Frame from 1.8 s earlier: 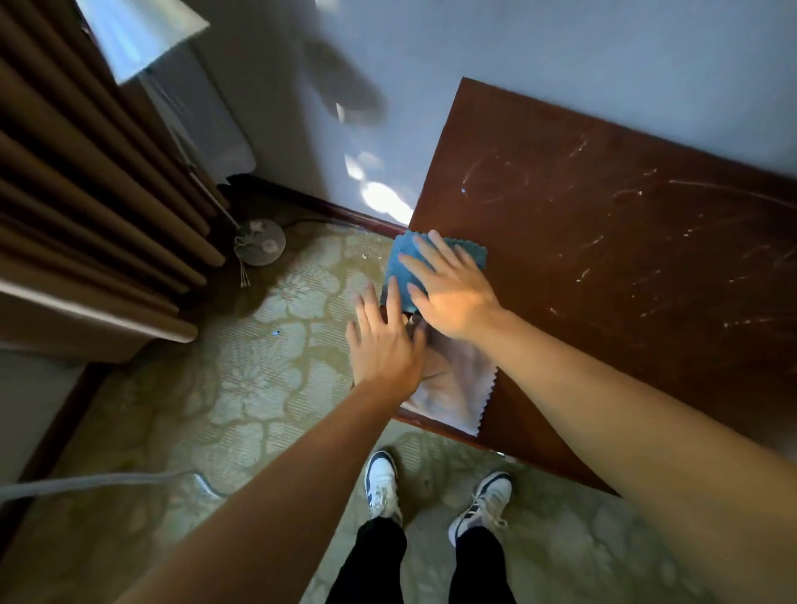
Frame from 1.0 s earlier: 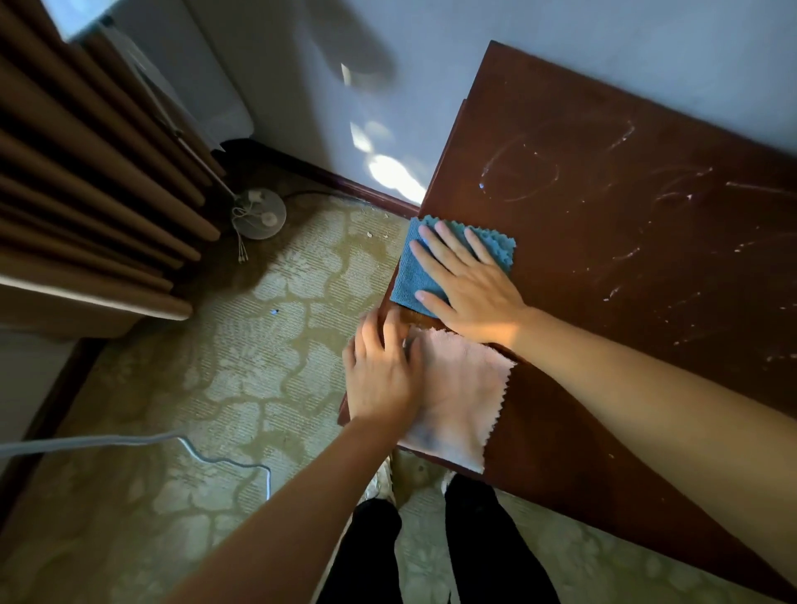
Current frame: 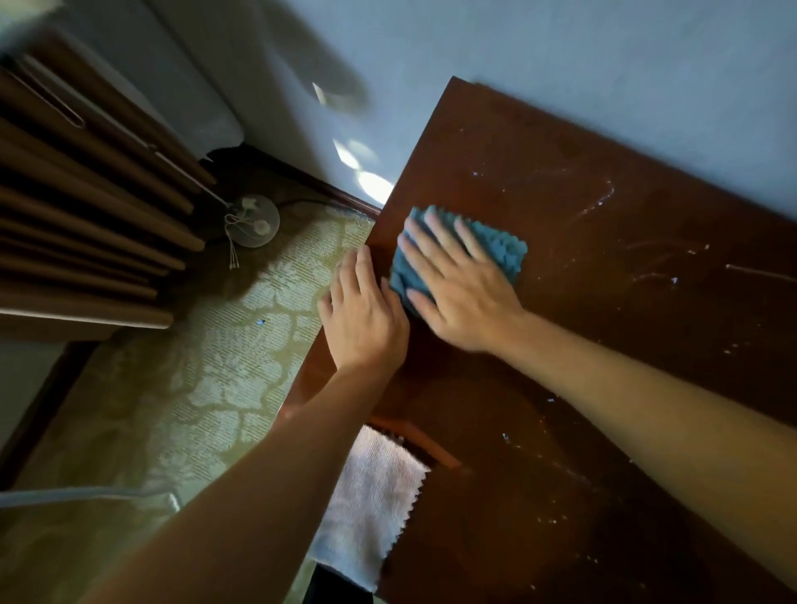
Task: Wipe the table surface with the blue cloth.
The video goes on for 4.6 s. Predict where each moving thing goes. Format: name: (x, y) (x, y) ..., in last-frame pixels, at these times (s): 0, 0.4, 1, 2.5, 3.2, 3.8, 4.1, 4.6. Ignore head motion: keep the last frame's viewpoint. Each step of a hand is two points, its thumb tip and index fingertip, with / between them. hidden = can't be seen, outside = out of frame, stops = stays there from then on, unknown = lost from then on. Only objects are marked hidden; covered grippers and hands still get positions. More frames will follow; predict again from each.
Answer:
blue cloth: (458, 264) (488, 159) (473, 166) (605, 183) (547, 275) (496, 386) (536, 375) (504, 490)
left hand: (381, 281)/(360, 250) (387, 282)/(359, 253) (388, 285)/(362, 256) (388, 286)/(358, 255) (388, 285)/(359, 254) (387, 286)/(359, 250) (410, 340)/(406, 295) (429, 410)/(431, 361)
right hand: (409, 286)/(411, 228) (437, 170)/(447, 121) (425, 177)/(432, 128) (555, 183)/(568, 135) (499, 282)/(507, 230) (444, 395)/(451, 339) (480, 373)/(489, 319) (452, 493)/(458, 434)

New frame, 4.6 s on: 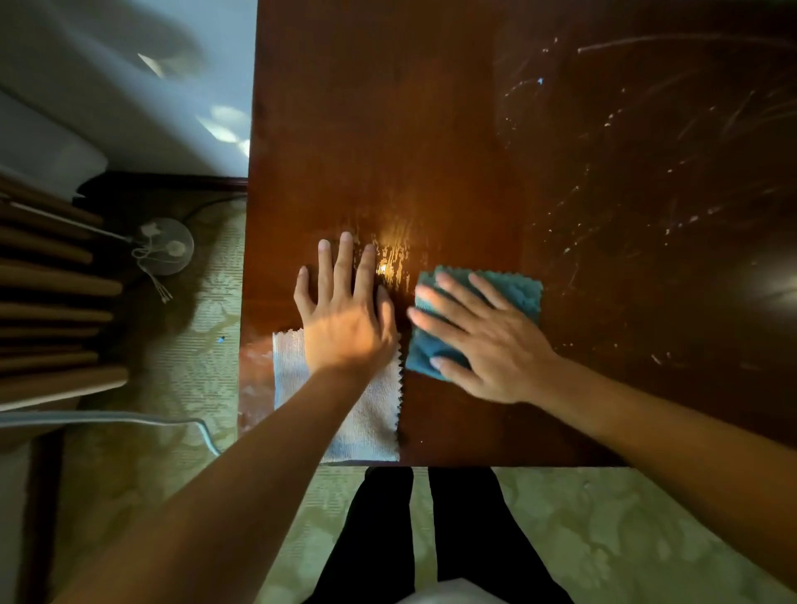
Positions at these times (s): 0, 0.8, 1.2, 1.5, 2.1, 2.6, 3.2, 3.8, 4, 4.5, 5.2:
blue cloth: (474, 325) (530, 329) (603, 352) (490, 397) (497, 426) (499, 389) (522, 354) (522, 311) (618, 274) (631, 226) (542, 203)
left hand: (380, 289)/(363, 248) (381, 289)/(362, 245) (381, 289)/(360, 246) (380, 290)/(359, 245) (380, 291)/(357, 245) (382, 291)/(358, 246) (383, 291)/(360, 247) (385, 289)/(360, 248) (385, 288)/(359, 249) (437, 177)/(411, 141) (430, 163)/(399, 132)
right hand: (432, 351)/(417, 301) (482, 325)/(502, 279) (548, 341)/(575, 299) (440, 390)/(464, 340) (450, 412)/(480, 364) (451, 379)/(476, 331) (470, 345)/(491, 299) (468, 310)/(489, 259) (575, 246)/(620, 215) (589, 198)/(639, 171) (493, 220)/(500, 164)

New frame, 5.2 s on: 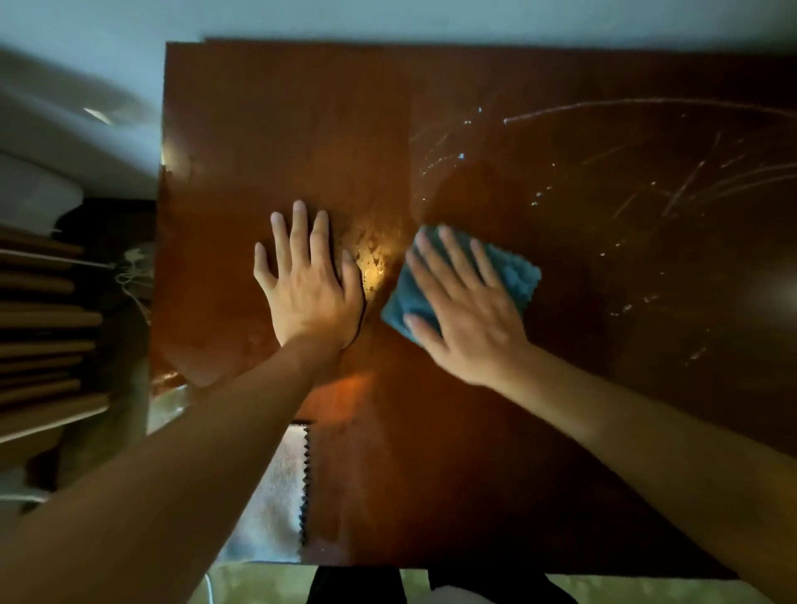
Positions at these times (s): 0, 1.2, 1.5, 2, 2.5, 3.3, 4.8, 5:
blue cloth: (462, 291) (437, 236) (432, 109) (454, 93) (491, 115) (529, 155) (615, 109) (596, 238)
left hand: (342, 250)/(314, 214) (344, 254)/(315, 220) (345, 253)/(316, 219) (345, 254)/(317, 219) (346, 255)/(316, 220) (464, 270)/(439, 226) stops
right hand: (409, 309)/(421, 247) (392, 269)/(372, 215) (379, 129)/(379, 74) (403, 110)/(406, 56) (441, 139)/(440, 85) (483, 180)/(477, 125) (562, 119)/(565, 66) (543, 256)/(539, 199)

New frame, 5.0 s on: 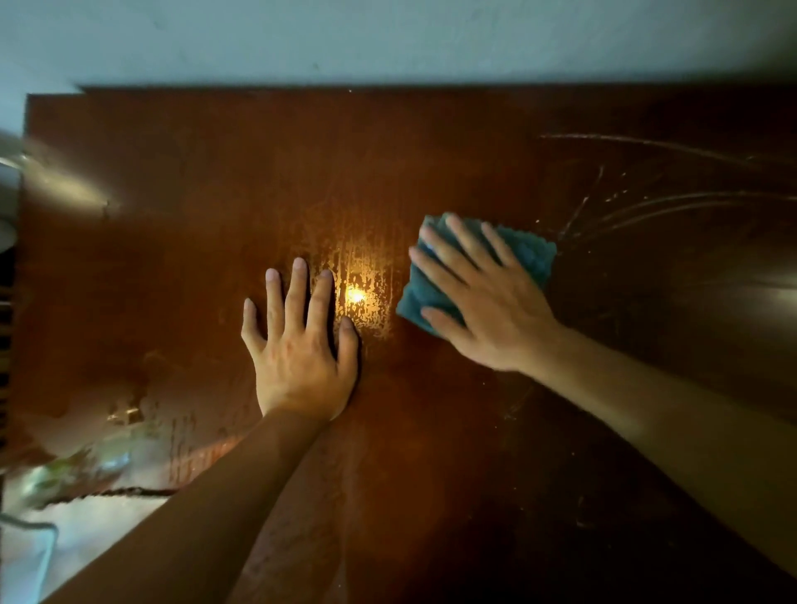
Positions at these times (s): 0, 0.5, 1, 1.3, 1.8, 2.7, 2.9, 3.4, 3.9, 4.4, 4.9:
blue cloth: (477, 279) (475, 292) (495, 321) (489, 423) (497, 506) (544, 563) (486, 573) (470, 590) (602, 570) (707, 573) outside
left hand: (342, 316)/(317, 271) (342, 316)/(317, 271) (344, 316)/(320, 269) (355, 330)/(341, 285) (423, 424)/(422, 372) (425, 425)/(420, 372) (445, 442)/(452, 396) (518, 467)/(531, 418) (518, 468)/(528, 417) (522, 471)/(530, 420) (557, 498)/(565, 442)
right hand: (423, 300)/(420, 239) (421, 310)/(421, 248) (436, 334)/(444, 271) (434, 438)/(430, 374) (441, 516)/(445, 450) (490, 530)/(541, 489) (430, 560)/(464, 504) (416, 565)/(474, 521) (555, 535)/(610, 502) (665, 527)/(718, 498) (764, 538)/outside

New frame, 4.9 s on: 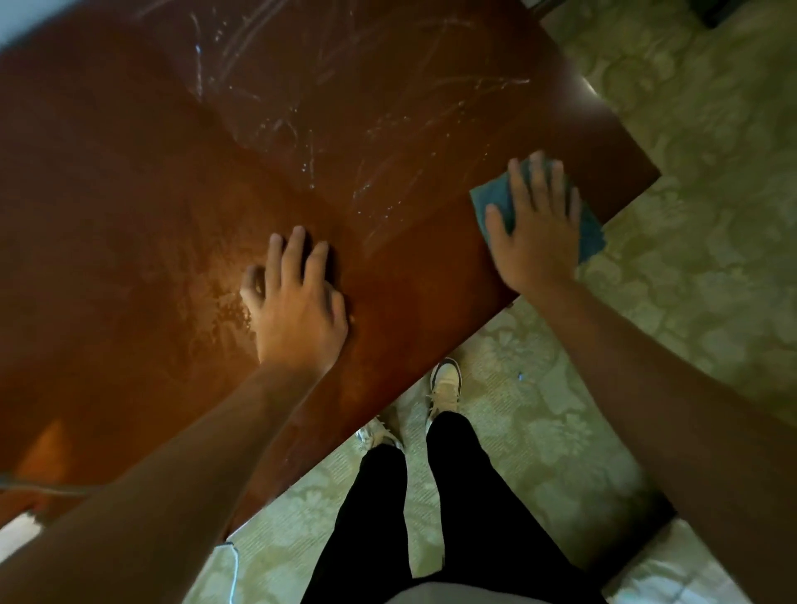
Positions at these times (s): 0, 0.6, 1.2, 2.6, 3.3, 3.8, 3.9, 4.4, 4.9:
blue cloth: (538, 217) (587, 177) (571, 194) (456, 225) (459, 166) (436, 154) (419, 163) (465, 132) (520, 92)
left hand: (332, 284)/(317, 242) (433, 271)/(419, 235) (433, 272)/(415, 236) (299, 233)/(270, 193) (301, 234)/(273, 193) (300, 234)/(272, 192) (298, 234)/(271, 193) (302, 235)/(272, 193) (393, 223)/(372, 186)
right hand: (493, 203)/(520, 162) (539, 170)/(570, 126) (527, 191)/(553, 147) (406, 224)/(421, 177) (412, 156)/(440, 116) (386, 145)/(413, 104) (368, 151)/(401, 111) (417, 118)/(443, 77) (472, 90)/(490, 46)

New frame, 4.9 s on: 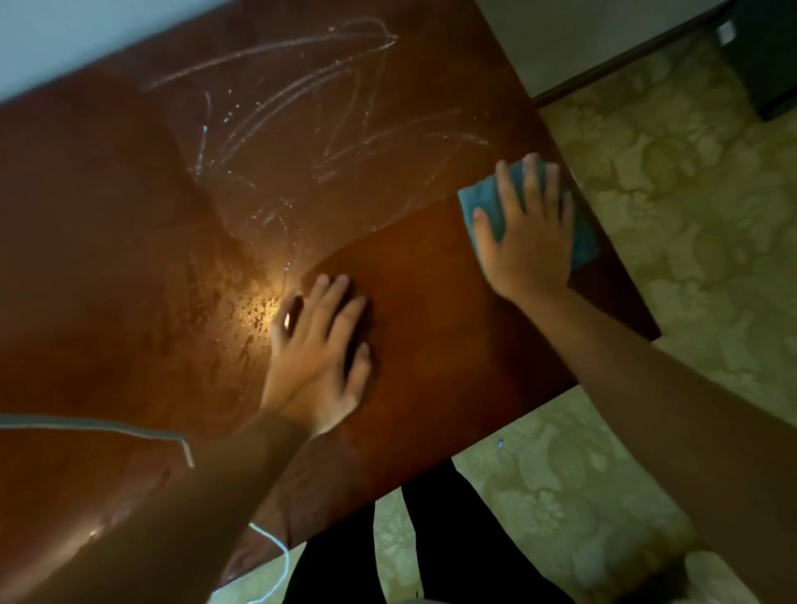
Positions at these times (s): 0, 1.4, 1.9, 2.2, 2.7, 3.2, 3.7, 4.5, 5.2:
blue cloth: (528, 220) (425, 234) (314, 303) (288, 229) (292, 302) (283, 244) (264, 207) (237, 164) (247, 35)
left hand: (367, 340)/(355, 293) (345, 342)/(341, 301) (194, 269)/(170, 231) (199, 271)/(174, 230) (184, 268)/(171, 228) (182, 266)/(169, 229) (182, 269)/(168, 229) (211, 237)/(177, 217) (208, 237)/(174, 219)
right hand: (478, 210)/(505, 166) (373, 244)/(382, 195) (267, 332)/(261, 277) (243, 257)/(243, 202) (256, 311)/(257, 265) (232, 252)/(245, 198) (222, 235)/(214, 178) (216, 211)/(176, 174) (198, 52)/(199, 5)

